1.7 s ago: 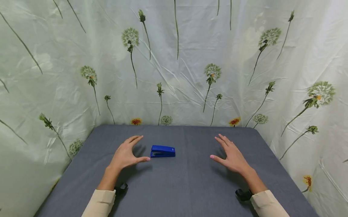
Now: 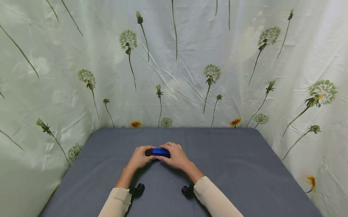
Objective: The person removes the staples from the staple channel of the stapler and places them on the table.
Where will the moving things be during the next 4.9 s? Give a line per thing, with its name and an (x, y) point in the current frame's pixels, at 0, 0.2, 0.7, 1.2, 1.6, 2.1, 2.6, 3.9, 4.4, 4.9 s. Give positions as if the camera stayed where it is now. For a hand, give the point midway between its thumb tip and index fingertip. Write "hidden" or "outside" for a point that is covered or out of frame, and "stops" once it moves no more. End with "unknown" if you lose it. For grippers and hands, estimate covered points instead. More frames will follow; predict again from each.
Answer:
blue stapler: (162, 153) (162, 153) (162, 153) (164, 152) (165, 154) (167, 155) (168, 156) stops
right hand: (157, 153) (155, 153) (154, 153) (157, 148) (163, 145) (172, 146) (178, 147) (188, 153) (188, 154) (180, 150)

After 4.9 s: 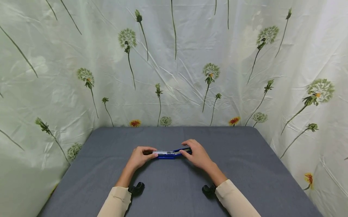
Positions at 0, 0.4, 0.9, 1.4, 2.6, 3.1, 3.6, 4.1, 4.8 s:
silver strip of staples: (164, 153) (164, 153) (164, 153) (164, 153) (163, 152) (164, 152) (170, 150) (178, 146) (189, 145)
right hand: (179, 149) (168, 153) (165, 155) (164, 155) (162, 153) (163, 153) (170, 151) (178, 148) (190, 146)

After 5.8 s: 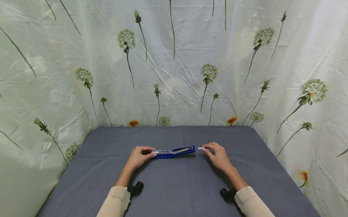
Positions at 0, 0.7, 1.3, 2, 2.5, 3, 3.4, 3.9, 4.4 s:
blue stapler: (169, 154) (169, 154) (169, 154) (169, 154) (169, 154) (168, 154) (167, 154) (160, 156) (159, 156)
right hand: (202, 149) (204, 154) (203, 155) (204, 156) (200, 148) (174, 147) (165, 149) (157, 154) (157, 155)

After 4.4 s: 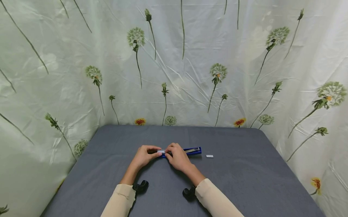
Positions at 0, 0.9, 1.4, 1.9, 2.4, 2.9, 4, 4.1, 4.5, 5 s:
blue stapler: (165, 156) (163, 156) (163, 156) (165, 156) (169, 155) (172, 155) stops
silver strip of staples: (162, 151) (160, 150) (161, 150) (161, 150) (165, 149) (171, 148) (192, 145) (194, 146) (206, 146) (214, 149)
right hand: (163, 155) (160, 151) (159, 152) (161, 152) (165, 150) (171, 149) (193, 147) (195, 147) (207, 147) (216, 151)

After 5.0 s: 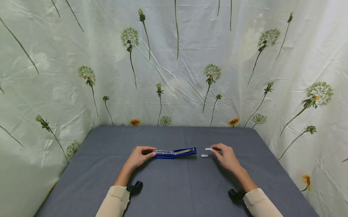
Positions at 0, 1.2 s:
silver strip of staples: (208, 149) (212, 155)

